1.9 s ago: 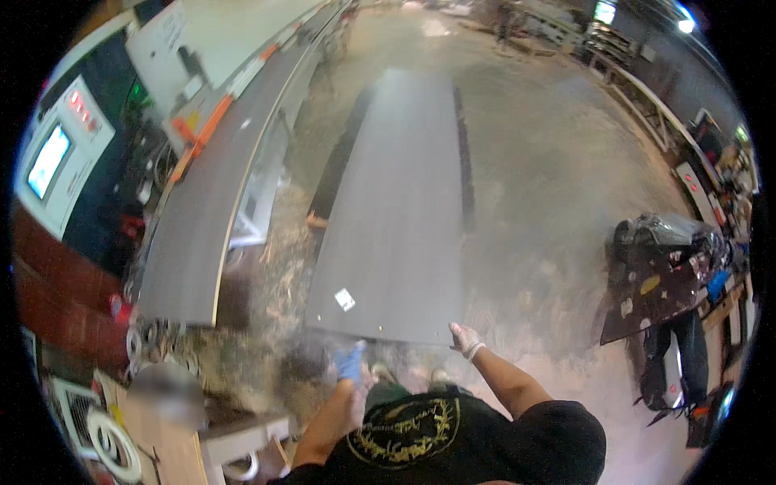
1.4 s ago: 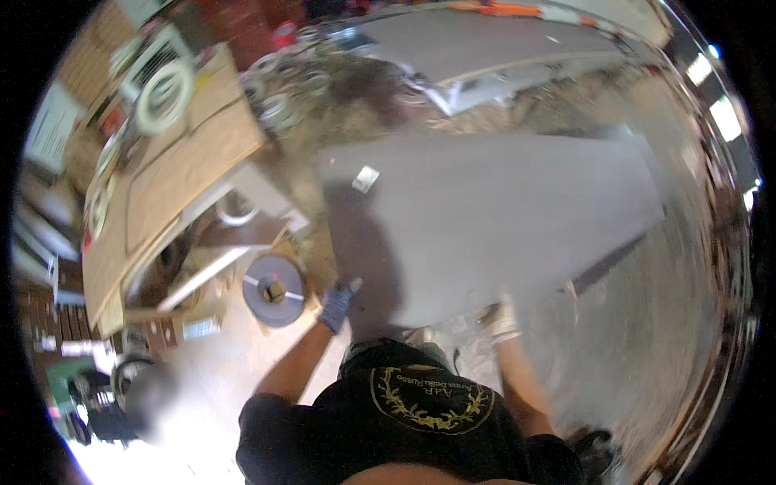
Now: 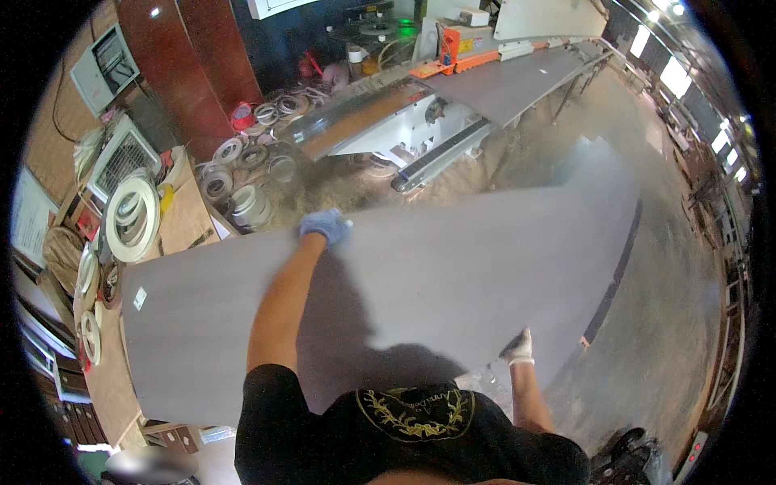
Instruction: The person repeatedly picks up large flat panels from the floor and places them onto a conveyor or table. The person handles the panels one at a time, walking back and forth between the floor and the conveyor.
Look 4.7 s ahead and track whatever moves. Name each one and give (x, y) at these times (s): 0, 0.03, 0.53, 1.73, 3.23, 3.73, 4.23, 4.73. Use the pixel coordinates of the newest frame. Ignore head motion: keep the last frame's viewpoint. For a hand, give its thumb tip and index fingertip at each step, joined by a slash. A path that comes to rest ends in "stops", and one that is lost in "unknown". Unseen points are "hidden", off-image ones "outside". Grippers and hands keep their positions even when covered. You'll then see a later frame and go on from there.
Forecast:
long gray laminated panel: (394, 291) (392, 286) (316, 236) (301, 188) (367, 146) (334, 190) (328, 202) (420, 160)
left hand: (352, 224)/(336, 217) (345, 221)/(329, 214) (228, 213)/(219, 209) (274, 326)/(276, 288) (329, 278)/(332, 233) (330, 284)/(326, 241) (271, 330)/(254, 290) (277, 310)/(261, 277)
right hand: (528, 324)/(508, 319) (524, 322)/(506, 316) (445, 262)/(429, 260) (414, 180)/(436, 186) (448, 158)/(459, 170) (463, 376)/(459, 375) (478, 409)/(474, 408) (516, 415)/(515, 414)

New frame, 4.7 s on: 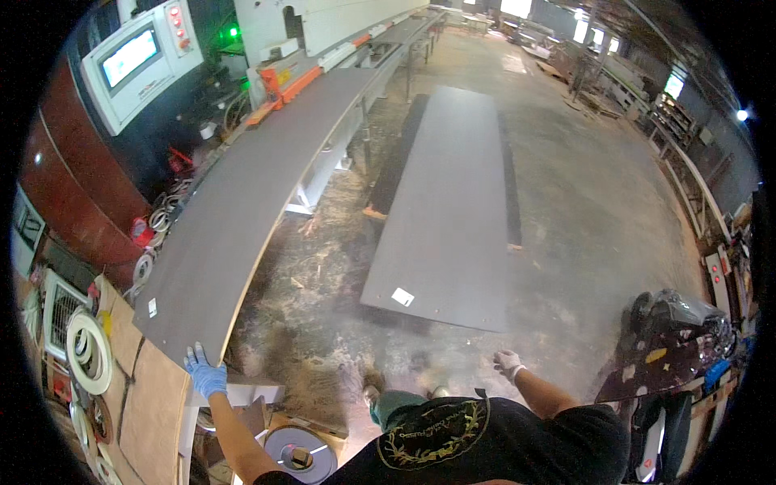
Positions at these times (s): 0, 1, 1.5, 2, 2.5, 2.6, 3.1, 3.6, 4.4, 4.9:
long gray laminated panel: (255, 182) (274, 163) (332, 63) stops
long gray laminated panel: (449, 200) (451, 208) (408, 228) (349, 273) (308, 317) (323, 299) (331, 308) (276, 312) (231, 307) (229, 293)
left hand: (221, 365)/(196, 342) (263, 258)/(240, 234) (350, 354)/(358, 362) (261, 402)/(267, 408) (171, 412)/(154, 416) (182, 363)/(163, 358) (261, 257)/(251, 265) (183, 286)/(175, 291) (229, 409)/(221, 395) (230, 418)/(218, 392)
right hand: (494, 353)/(494, 353) (496, 288)/(498, 299) (424, 339)/(412, 347) (454, 232)/(439, 240) (374, 339)/(355, 356) (383, 335)/(365, 352) (448, 276)/(433, 281) (375, 273)/(364, 277) (284, 273)/(283, 275) (302, 218)/(313, 217)

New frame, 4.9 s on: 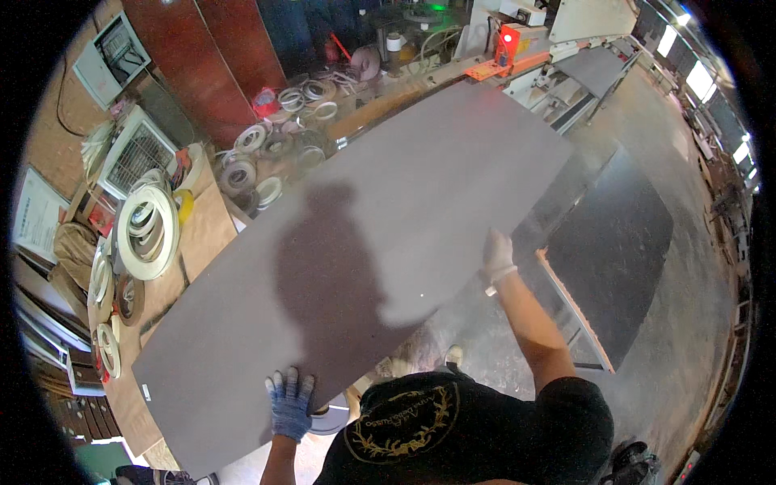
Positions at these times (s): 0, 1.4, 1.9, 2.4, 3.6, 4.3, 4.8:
long gray laminated panel: (352, 249) (421, 170) (433, 181) (445, 188) (524, 138) (529, 132) (555, 129)
black-topped wheeled cart: (612, 249) (612, 249) (612, 249) (612, 249) (616, 251) (609, 281) (616, 278)
left hand: (309, 407)/(309, 380) (332, 370)/(332, 331) (379, 330)/(380, 285) (406, 314)/(396, 273) (421, 274)/(419, 234) (463, 244)/(463, 210) (518, 273)/(520, 243)
right hand: (487, 232)/(493, 232) (500, 192)/(508, 199) (521, 198)/(518, 202) (542, 333)/(538, 335) (610, 356)/(598, 364) (574, 416)/(564, 416) (573, 416)/(562, 414)

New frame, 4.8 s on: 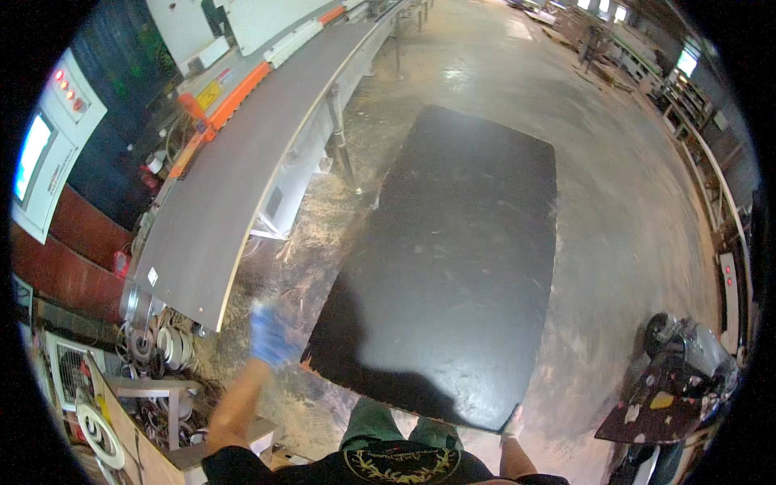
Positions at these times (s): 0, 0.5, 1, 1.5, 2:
black-topped wheeled cart: (455, 249) (438, 227) (460, 178) (557, 130) (599, 106)
left hand: (301, 341)/(284, 310) (337, 347)/(323, 329) (375, 277)/(367, 259) (449, 182)/(445, 167) (515, 128)/(512, 120)
right hand: (521, 405)/(510, 407) (527, 403)/(519, 402) (542, 367)/(533, 371) (571, 294)/(561, 305) (607, 214)/(602, 227)

